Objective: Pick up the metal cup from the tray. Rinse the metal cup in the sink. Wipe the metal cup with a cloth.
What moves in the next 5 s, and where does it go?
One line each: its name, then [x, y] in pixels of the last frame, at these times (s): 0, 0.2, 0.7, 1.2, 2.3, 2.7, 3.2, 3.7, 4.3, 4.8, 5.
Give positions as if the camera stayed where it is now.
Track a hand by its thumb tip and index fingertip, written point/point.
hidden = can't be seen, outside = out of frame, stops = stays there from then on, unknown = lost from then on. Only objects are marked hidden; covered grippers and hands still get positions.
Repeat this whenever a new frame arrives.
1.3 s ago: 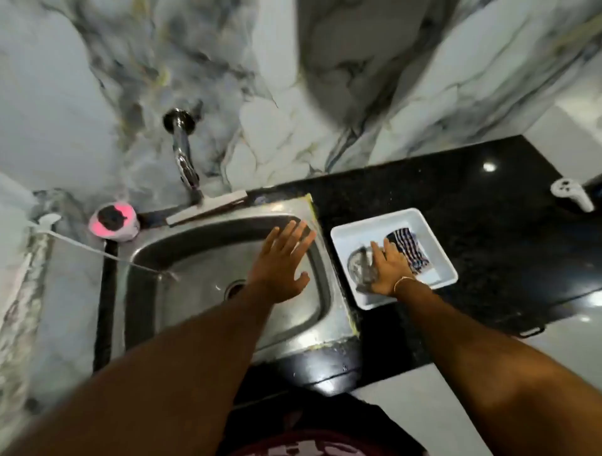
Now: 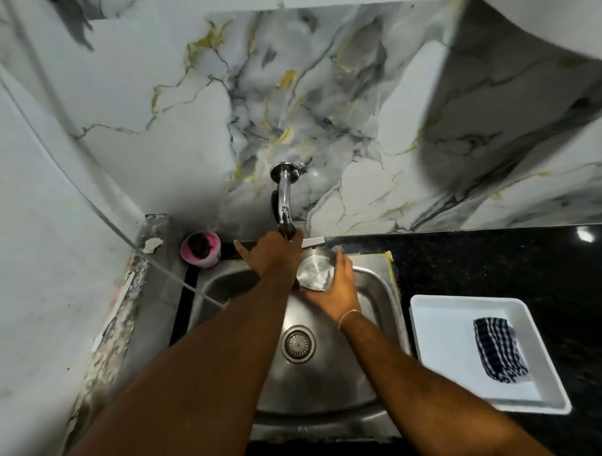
metal cup: [316, 270] [307, 257] [297, 257] [289, 258] [289, 262] [293, 272] [305, 295] [298, 304] [306, 305] [299, 294] [301, 300]
black and white checked cloth: [499, 349] [499, 349] [499, 349] [499, 349] [499, 349] [499, 349] [499, 349] [493, 335] [405, 316] [304, 314] [303, 327]
left hand: [299, 229]/[285, 253] [297, 229]/[283, 254] [293, 231]/[283, 240] [299, 226]/[289, 232] [303, 225]/[284, 228] [248, 248]/[269, 255] [297, 272]/[303, 280] [317, 318]/[307, 284] [295, 278]/[311, 294] [298, 272]/[310, 292] [303, 273]/[311, 297]
right hand: [297, 291]/[339, 249] [285, 279]/[328, 237] [278, 282]/[316, 235] [272, 282]/[307, 233] [270, 285]/[299, 242] [278, 300]/[306, 254] [341, 296]/[374, 265] [467, 339]/[501, 327] [403, 307]/[403, 312] [300, 319]/[292, 319] [298, 348]/[298, 327]

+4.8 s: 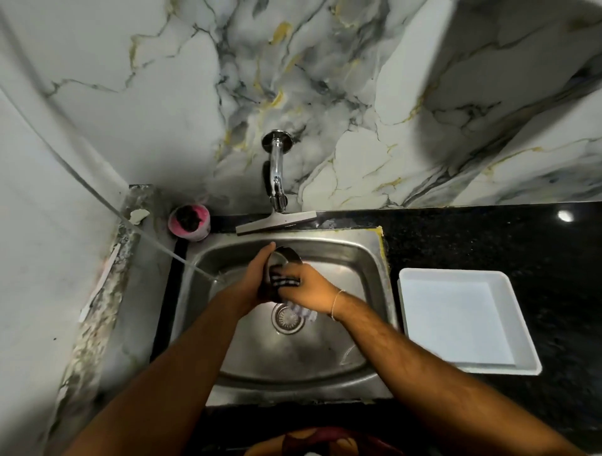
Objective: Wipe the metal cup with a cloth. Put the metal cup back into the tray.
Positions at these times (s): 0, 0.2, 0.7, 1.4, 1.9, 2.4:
metal cup: [281, 266] [283, 273] [281, 261] [287, 266] [265, 285] [352, 305]
black and white checked cloth: [287, 286] [284, 300] [289, 294] [293, 301] [346, 265] [433, 323]
left hand: [280, 244]/[293, 264] [284, 246]/[294, 269] [274, 234]/[290, 237] [292, 239]/[299, 244] [288, 256]/[272, 275] [346, 286]/[346, 299]
right hand: [283, 291]/[274, 291] [281, 319]/[281, 299] [275, 314]/[275, 288] [287, 314]/[278, 288] [348, 278]/[346, 245] [424, 323]/[415, 299]

